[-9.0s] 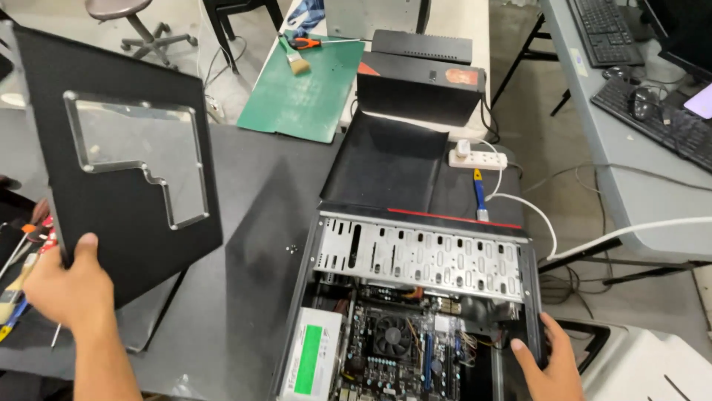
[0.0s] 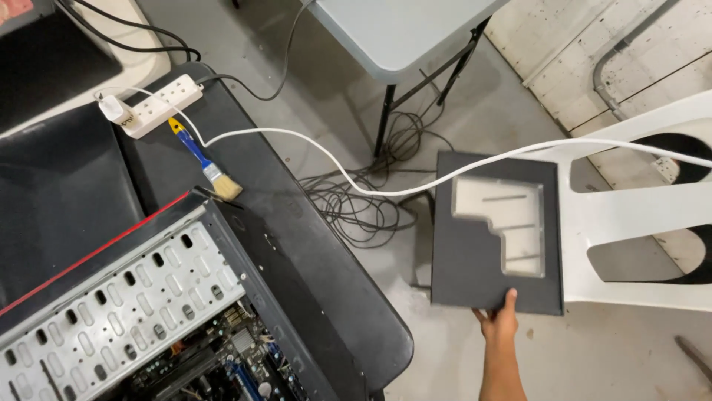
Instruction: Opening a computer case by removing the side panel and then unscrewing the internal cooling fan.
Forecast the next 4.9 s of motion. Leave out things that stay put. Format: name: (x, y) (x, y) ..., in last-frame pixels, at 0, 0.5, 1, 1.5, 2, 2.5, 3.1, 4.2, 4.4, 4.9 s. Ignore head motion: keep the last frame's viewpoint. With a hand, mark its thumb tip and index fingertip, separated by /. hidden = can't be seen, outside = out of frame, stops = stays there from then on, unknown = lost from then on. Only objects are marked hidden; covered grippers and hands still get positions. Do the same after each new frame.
black computer side panel with clear window: (497, 234) (504, 316) (510, 387) outside (489, 392) outside stops

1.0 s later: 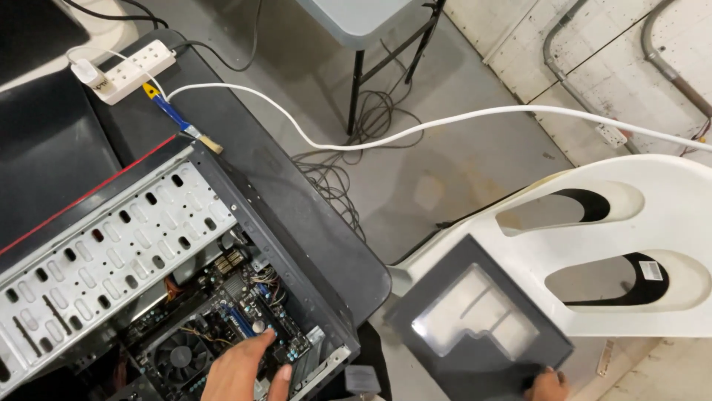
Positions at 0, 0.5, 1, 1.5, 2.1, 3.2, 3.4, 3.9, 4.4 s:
black computer side panel with clear window: (478, 329) (481, 343) (458, 324) outside stops
left hand: (290, 362)/(273, 327) (282, 356)/(267, 321) (243, 385)/(237, 353) outside outside outside/(12, 399) (45, 396)/(16, 393) (43, 393)/(7, 396) (39, 395)/(5, 398)
right hand: (553, 368)/(560, 368) (481, 319)/(507, 330) (480, 285)/(495, 302) (335, 242)/(340, 226) (235, 291)/(258, 230) (228, 291)/(232, 274) (259, 270)/(269, 266) (275, 263)/(286, 253) (286, 281)/(290, 278)

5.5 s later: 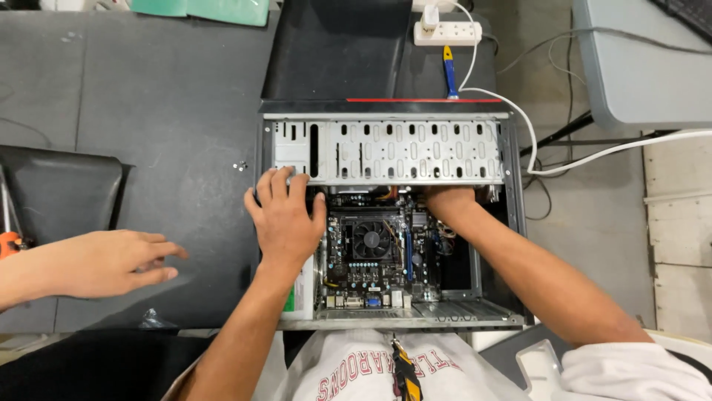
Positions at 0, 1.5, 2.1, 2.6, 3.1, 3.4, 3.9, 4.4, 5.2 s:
right hand: (419, 181)/(426, 183) (426, 184)/(433, 190) (392, 212)/(395, 217) (380, 199)/(386, 197) (390, 189)/(395, 182) (408, 190)/(412, 182) (400, 180)/(401, 169) (395, 215)/(396, 205) (397, 224)/(393, 200)

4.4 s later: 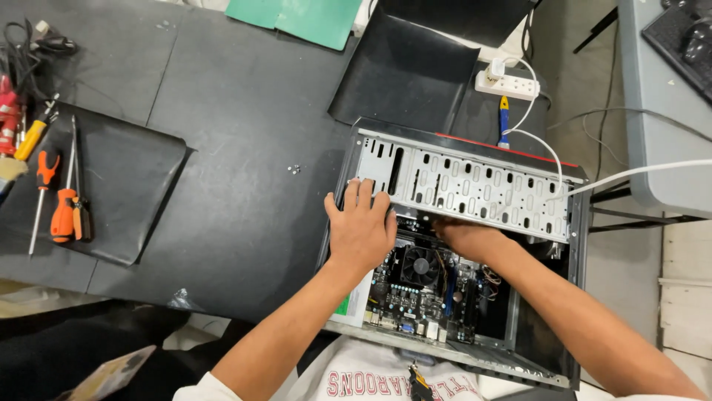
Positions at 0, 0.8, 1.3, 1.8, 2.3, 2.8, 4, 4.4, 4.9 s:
left hand: (391, 211)/(382, 202) (393, 216)/(384, 199) (381, 219)/(383, 197) (529, 298)/(523, 278) (535, 276)/(529, 281) (530, 279)/(527, 277) (542, 280)/(537, 266) (536, 275)/(538, 273) (534, 272)/(522, 276)
right hand: (447, 246)/(448, 237) (454, 255)/(452, 231) (552, 287)/(587, 258) (563, 289)/(593, 259) (564, 291)/(594, 260) (563, 292)/(593, 262) (572, 293)/(595, 263) stops

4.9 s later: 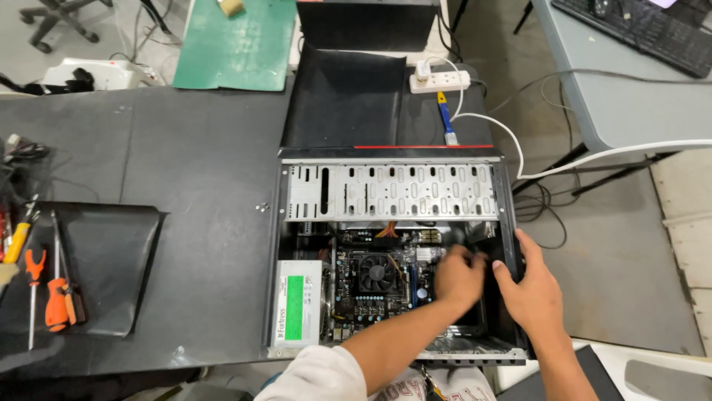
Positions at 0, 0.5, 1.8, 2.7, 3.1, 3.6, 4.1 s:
left hand: (480, 254)/(473, 260) (472, 249)/(476, 254) (457, 248)/(460, 246) (311, 242)/(281, 218) (307, 240)/(283, 222) (301, 239)/(281, 223) (298, 242)/(278, 226)
right hand: (501, 265)/(519, 232) (499, 265)/(518, 233) (497, 264)/(521, 232) (422, 278)/(414, 262) (438, 294)/(447, 295) (340, 325)/(350, 330) (342, 329)/(350, 332)

